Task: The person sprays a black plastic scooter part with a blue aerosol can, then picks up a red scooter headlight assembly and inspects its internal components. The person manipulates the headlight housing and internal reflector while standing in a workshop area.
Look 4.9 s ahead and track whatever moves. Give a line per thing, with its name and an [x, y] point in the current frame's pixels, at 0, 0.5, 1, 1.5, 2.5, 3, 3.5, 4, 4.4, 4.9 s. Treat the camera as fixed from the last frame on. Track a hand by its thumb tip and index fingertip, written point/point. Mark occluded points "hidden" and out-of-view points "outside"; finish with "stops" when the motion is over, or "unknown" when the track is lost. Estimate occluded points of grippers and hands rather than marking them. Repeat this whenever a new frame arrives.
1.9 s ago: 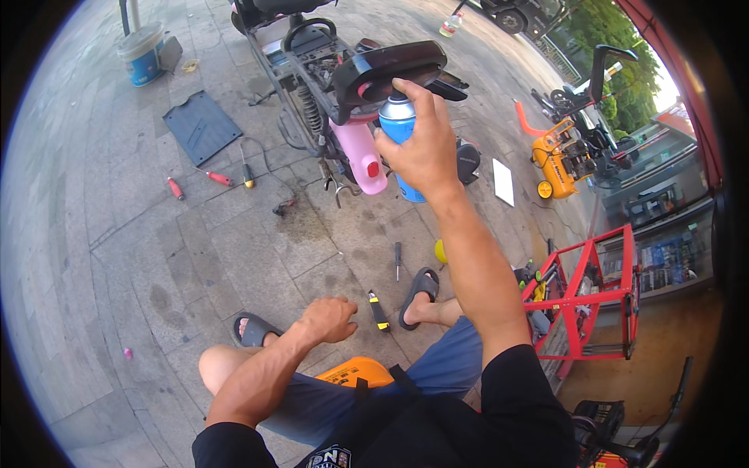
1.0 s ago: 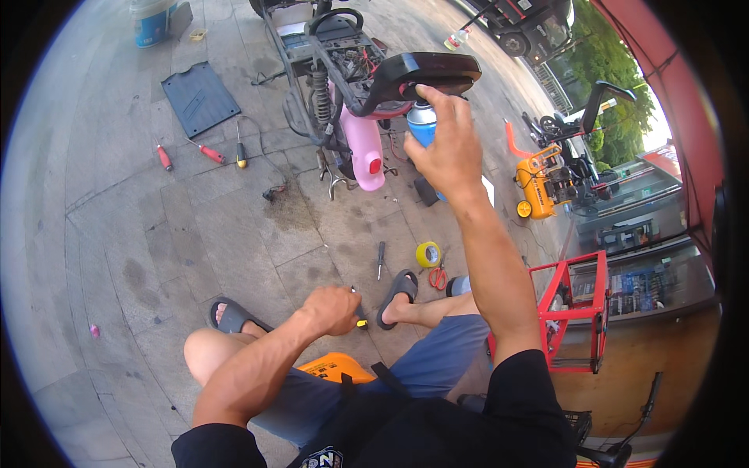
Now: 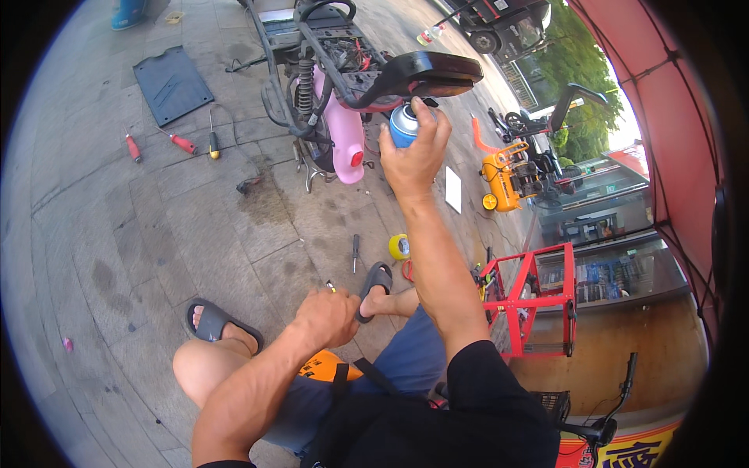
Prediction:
blue aerosol spray can: [405, 131] [404, 128] [419, 139] [425, 139] [438, 134] [436, 142] [439, 140] [442, 140] [443, 139] [450, 134]
left hand: [353, 324]/[348, 308] [352, 333]/[348, 314] [340, 322]/[337, 304] [332, 313]/[328, 296] [321, 307]/[318, 292] stops
right hand: [382, 127]/[415, 99] [384, 123]/[419, 102] [401, 126]/[441, 98] [406, 135]/[440, 104] [422, 127]/[453, 97] [419, 130]/[456, 104] [421, 130]/[458, 103] [423, 128]/[462, 103] [426, 128]/[462, 102] [432, 126]/[467, 99]

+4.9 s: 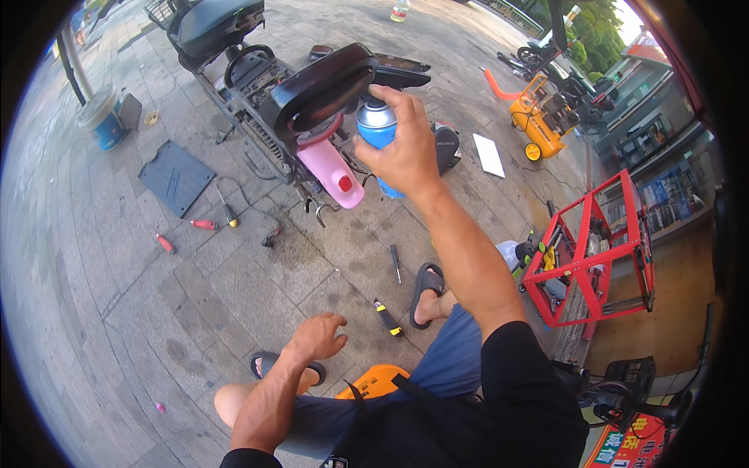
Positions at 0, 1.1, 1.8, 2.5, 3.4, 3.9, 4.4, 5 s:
blue aerosol spray can: [380, 138] [386, 117] [358, 137] [357, 109] [333, 144] [302, 165] [304, 158] [339, 133]
left hand: [343, 338]/[342, 324] [294, 366]/[289, 348] [240, 415]/[222, 403] [237, 406]/[218, 396] [254, 387]/[240, 372] [245, 405]/[231, 391] [240, 427]/[224, 416] [238, 418]/[220, 408]
right hand: [360, 139]/[375, 90] [369, 120]/[380, 73] [336, 138]/[368, 98] [336, 122]/[369, 75] [312, 157]/[348, 110] [282, 179]/[316, 127] [281, 177]/[322, 124] [313, 144]/[359, 100]

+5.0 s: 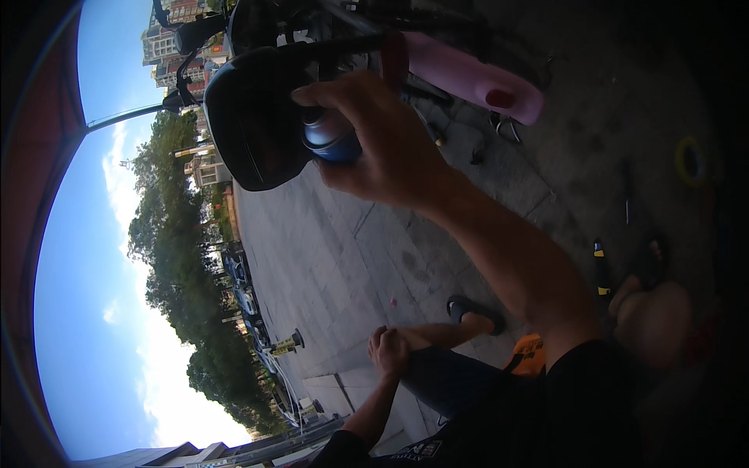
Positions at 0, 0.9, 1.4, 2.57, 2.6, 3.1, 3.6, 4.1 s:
blue aerosol spray can: [334, 137] [316, 142] [364, 171] [346, 211] [344, 209] [367, 183] [346, 183] [346, 177]
left hand: [403, 340]/[393, 329] [412, 334]/[403, 326] [415, 335]/[407, 327] [374, 231]/[377, 221] [365, 222]/[366, 211] [400, 299]/[415, 291] [386, 293]/[401, 287] [391, 291]/[406, 285]
right hand: [323, 163]/[301, 98] [313, 153]/[276, 102] [357, 184]/[339, 140] [360, 196]/[312, 205] [356, 193]/[311, 205] [374, 158]/[332, 184] [353, 157]/[304, 184] [354, 153]/[304, 178]

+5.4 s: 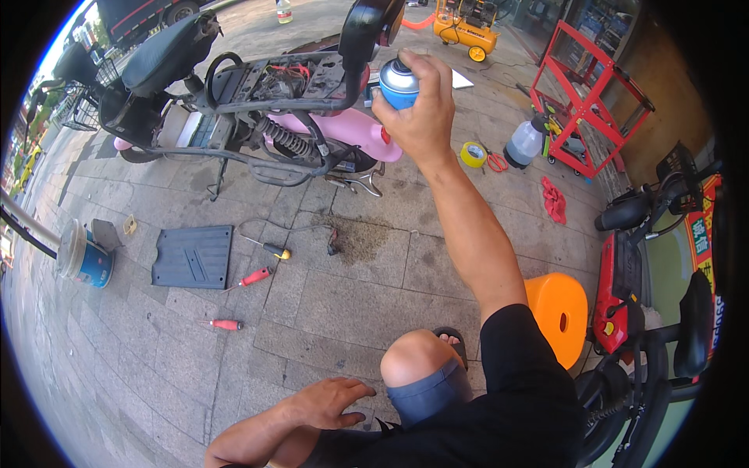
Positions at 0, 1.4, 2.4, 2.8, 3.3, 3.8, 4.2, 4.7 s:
blue aerosol spray can: [400, 87] [403, 88] [392, 92] [386, 92] [415, 122] [408, 80] [409, 70] [434, 53]
right hand: [380, 93]/[406, 54] [381, 95]/[408, 56] [372, 95]/[400, 60] [364, 100]/[392, 57] [391, 124]/[420, 81] [381, 80]/[411, 28] [388, 70]/[407, 21] [416, 73]/[423, 15]

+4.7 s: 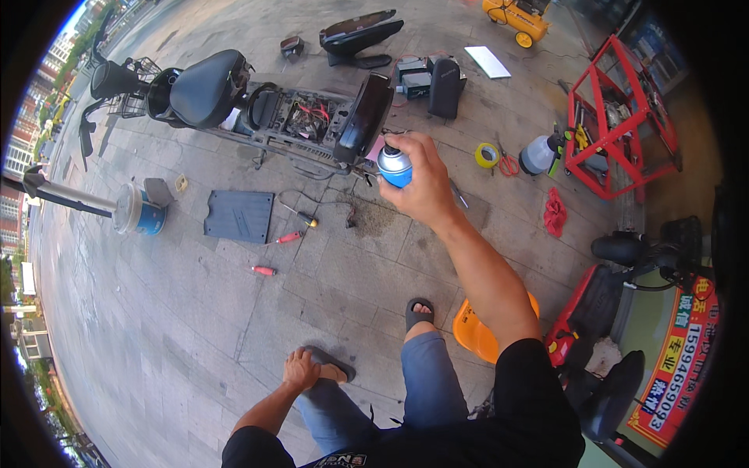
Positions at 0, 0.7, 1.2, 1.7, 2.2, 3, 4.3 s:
blue aerosol spray can: [396, 168] [396, 179] [399, 177] [398, 176] [401, 171] [406, 176] [398, 190]
left hand: [318, 365]/[313, 352] [410, 424]/[401, 407] [408, 429]/[402, 411] [407, 432]/[401, 413] stops
right hand: [384, 178]/[392, 138] [385, 192]/[386, 146] [388, 191]/[391, 146] [388, 191]/[388, 145] [390, 186]/[391, 140] [396, 190]/[398, 144] [393, 203]/[386, 158]

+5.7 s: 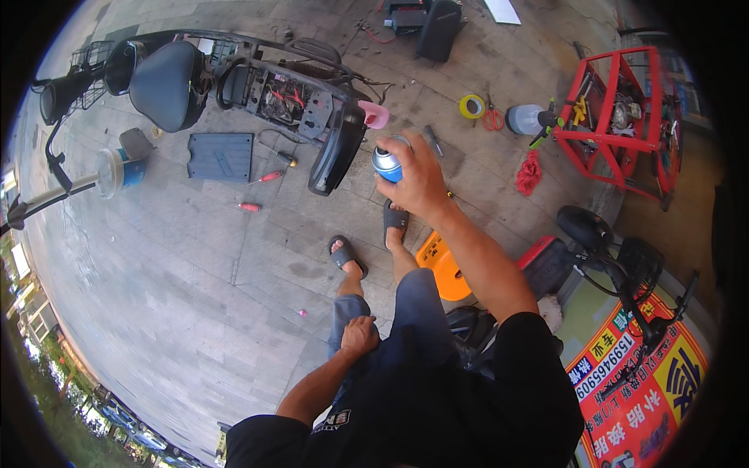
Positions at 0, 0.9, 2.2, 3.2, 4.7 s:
blue aerosol spray can: [390, 165] [423, 152] [395, 323] [367, 322] [340, 184]
left hand: [371, 329]/[373, 317] [387, 334]/[385, 323] [335, 340]/[328, 332] [363, 355]/[358, 351] [309, 258]/[313, 252]
right hand: [380, 177]/[378, 143] [411, 167]/[420, 126] [386, 319]/[422, 293] [365, 327]/[376, 292] [337, 169]/[356, 177]

